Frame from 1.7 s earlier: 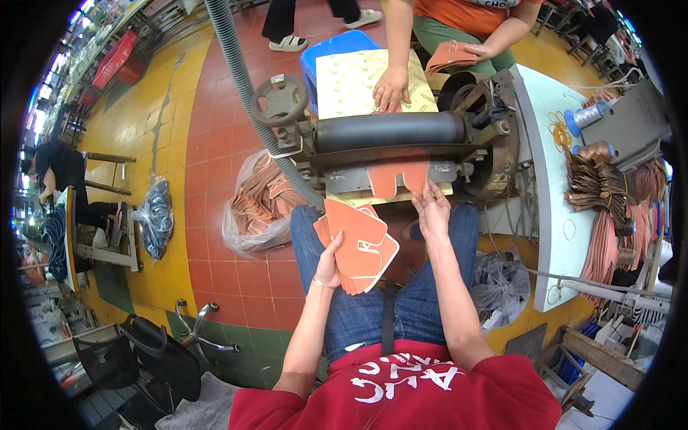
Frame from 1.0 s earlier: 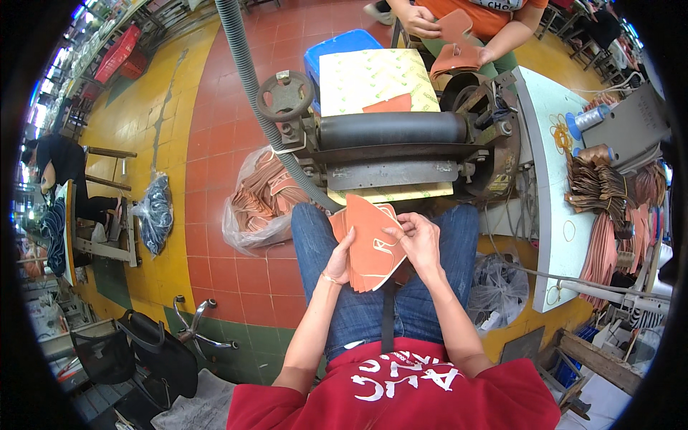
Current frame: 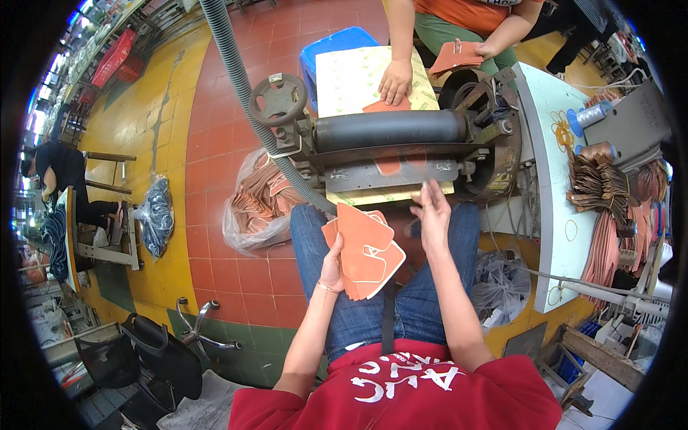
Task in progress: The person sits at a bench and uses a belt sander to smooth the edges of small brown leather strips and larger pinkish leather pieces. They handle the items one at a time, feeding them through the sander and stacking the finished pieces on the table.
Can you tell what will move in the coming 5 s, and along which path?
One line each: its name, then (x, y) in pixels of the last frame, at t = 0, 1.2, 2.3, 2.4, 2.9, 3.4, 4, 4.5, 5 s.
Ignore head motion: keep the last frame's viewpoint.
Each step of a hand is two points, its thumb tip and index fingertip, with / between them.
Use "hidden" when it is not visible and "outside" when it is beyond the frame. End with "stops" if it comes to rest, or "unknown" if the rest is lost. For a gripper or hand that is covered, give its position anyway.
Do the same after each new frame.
stack of pink notched leather pieces: (363, 250) (368, 249) (367, 246) (367, 246) (365, 237) (357, 241) (357, 249) stops
pink notched leather piece: hidden hidden hidden hidden (383, 227) (425, 214) (401, 162) hidden hidden
pink notched leather piece: hidden hidden hidden hidden hidden hidden hidden (387, 224) (380, 98)
left hand: (336, 235)/(357, 227) (359, 243)/(370, 233) (360, 240)/(371, 231) (360, 240)/(371, 231) (357, 236)/(367, 227) (348, 241)/(355, 234) (346, 248)/(353, 240) (358, 239)/(365, 231) (347, 243)/(358, 235)
right hand: (424, 188)/(430, 180) (412, 199)/(425, 190) (397, 245)/(405, 235) (397, 244)/(406, 239) (405, 223)/(403, 220) (438, 224)/(438, 219) (397, 205)/(405, 215) (415, 233)/(416, 231) (390, 201)/(389, 206)

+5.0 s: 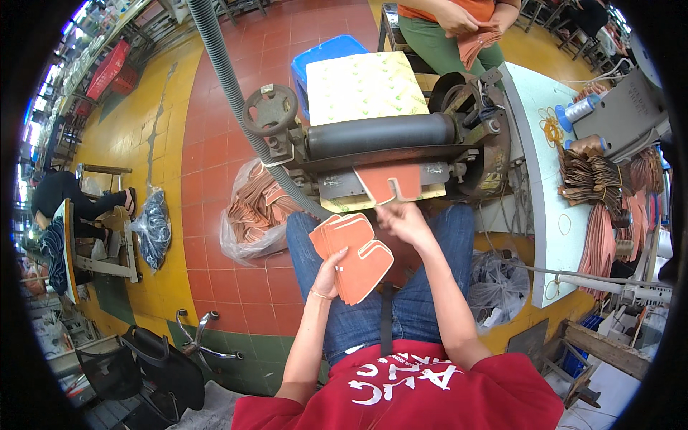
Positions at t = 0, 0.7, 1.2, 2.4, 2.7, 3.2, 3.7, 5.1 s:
stack of pink notched leather pieces: (354, 256) (371, 279) (379, 289) (362, 242) (359, 243) (336, 250) (340, 251) (330, 246)
left hand: (343, 249)/(353, 240) (364, 284)/(377, 269) (373, 294)/(387, 282) (341, 261)/(352, 229) (333, 248)/(348, 226) (313, 244)/(333, 228) (309, 252)/(329, 236) (299, 250)/(318, 232)
right hand: (383, 205)/(383, 210) (411, 211)/(404, 213) (403, 259)/(387, 239) (385, 256)/(409, 218) (392, 244)/(403, 223) (415, 215)/(416, 212) (433, 182)/(434, 176) (422, 191)/(433, 179)

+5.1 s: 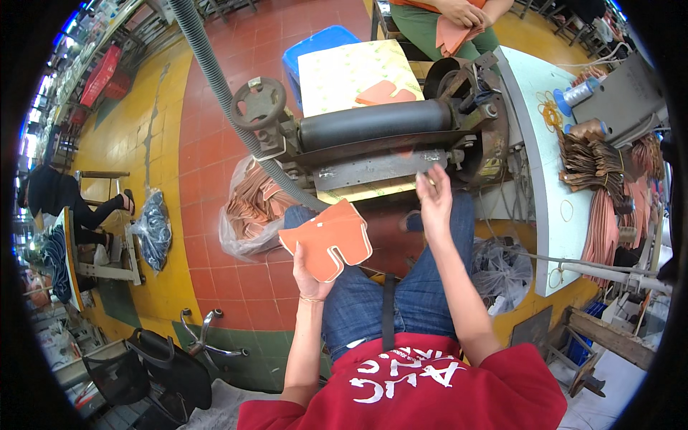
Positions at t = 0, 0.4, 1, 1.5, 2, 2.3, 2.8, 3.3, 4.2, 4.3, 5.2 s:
stack of pink notched leather pieces: (328, 239) (346, 233) (347, 235) (318, 238) (333, 241) (333, 249) (336, 251) (340, 255) (354, 241) (354, 240) (329, 244)
pink notched leather piece: hidden hidden hidden (398, 183) (386, 203) (387, 206) (396, 178) (396, 171) hidden hidden hidden
left hand: (297, 244)/(315, 225) (319, 238)/(339, 218) (314, 241)/(339, 219) (282, 246)/(304, 223) (300, 247)/(322, 226) (301, 253)/(323, 232) (303, 257)/(325, 237) (309, 261)/(328, 241) (325, 252)/(344, 226) (323, 251)/(343, 225) (295, 253)/(315, 232)
right hand: (420, 180)/(431, 167) (375, 241)/(388, 214) (383, 245)/(387, 237) (419, 186)/(426, 172) (412, 197)/(414, 189) (407, 188)/(406, 178) (430, 176)/(422, 171) (412, 181)/(408, 176) (388, 242)/(401, 229) (389, 244)/(400, 237) (417, 179)/(416, 171)

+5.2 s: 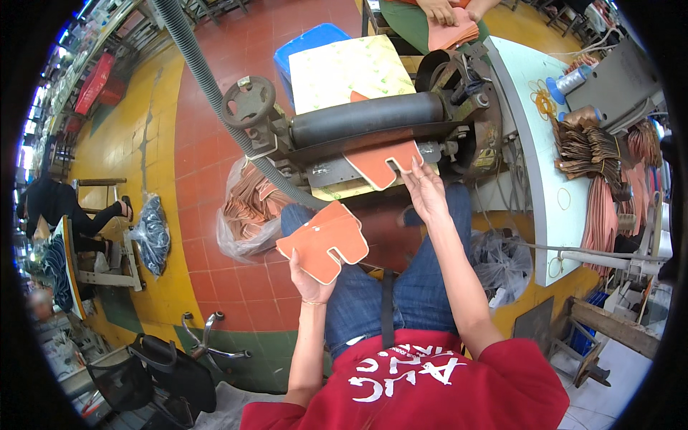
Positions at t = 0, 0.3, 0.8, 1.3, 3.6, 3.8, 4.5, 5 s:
stack of pink notched leather pieces: (325, 241) (338, 239) (336, 242) (339, 233) (346, 240) (347, 243) (305, 239) (324, 236)
pink notched leather piece: hidden hidden hidden hidden hidden hidden (385, 172) (376, 160)
left hand: (291, 251)/(310, 229) (303, 246)/(325, 224) (301, 250)/(324, 227) (305, 245)/(330, 218) (315, 251)/(339, 222) (318, 252)/(341, 226) (272, 254)/(289, 227) (290, 246)/(312, 222)
right hand: (411, 172)/(410, 165) (409, 203)/(412, 204) (417, 192)/(394, 200) (371, 239)/(383, 216) (381, 240)/(392, 224) (383, 240)/(395, 230) (418, 178)/(427, 169) (397, 199)/(401, 188)

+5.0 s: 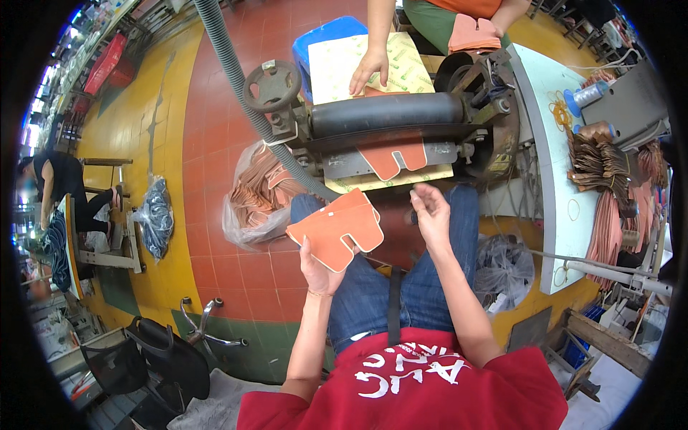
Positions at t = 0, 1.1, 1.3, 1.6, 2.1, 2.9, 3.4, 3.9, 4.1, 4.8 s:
stack of pink notched leather pieces: (337, 229) (347, 229) (335, 219) (312, 223) (351, 231) (371, 241) (378, 304) (376, 263) (390, 255) hidden
pink notched leather piece: hidden hidden (365, 233) (392, 168) hidden hidden hidden hidden hidden hidden
left hand: (302, 237)/(325, 214) (320, 241)/(342, 214) (306, 233)/(330, 209) (283, 234)/(305, 208) (323, 231)/(347, 214) (354, 243)/(338, 211) (388, 310)/(394, 295) (370, 274)/(370, 258) (387, 249)/(386, 234) (338, 263)/(317, 246)
right hand: (410, 196)/(415, 186) (384, 239)/(384, 236) (399, 232)/(400, 230) (421, 174)/(415, 176) (400, 221)/(393, 212) (408, 249)/(401, 239) (419, 295)/(418, 273) (445, 272)/(434, 224) (411, 252)/(405, 246) (405, 196)/(416, 182)

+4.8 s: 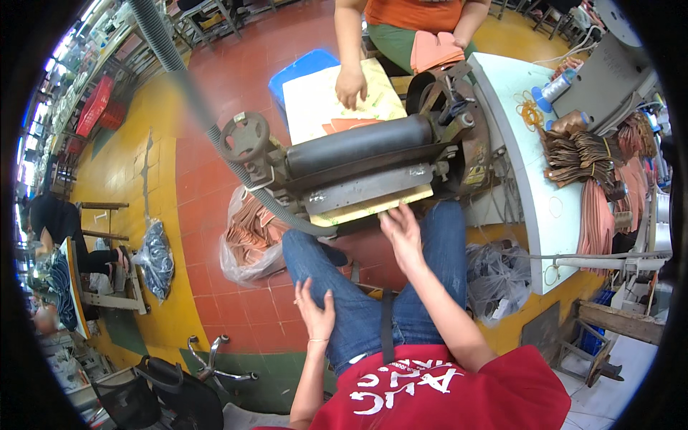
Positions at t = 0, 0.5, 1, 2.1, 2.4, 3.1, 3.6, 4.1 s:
thick bundle of pink leather pieces: (597, 219) (597, 219) (597, 219) (597, 219) (598, 221) (602, 224) (594, 336) (422, 313)
left hand: (331, 292)/(310, 278) (333, 259)/(303, 242) (324, 254)/(298, 235) (348, 267)/(327, 252) (340, 266)/(320, 250) (326, 263)/(311, 252) (333, 268)/(323, 254) (365, 277)/(412, 265)
right hand: (387, 222)/(397, 205) (376, 254)/(379, 248) (529, 297)/(529, 296) (589, 224)/(606, 210) (590, 242)/(605, 222) (596, 237)/(606, 224) (590, 350)/(598, 330) (442, 318)/(443, 264)

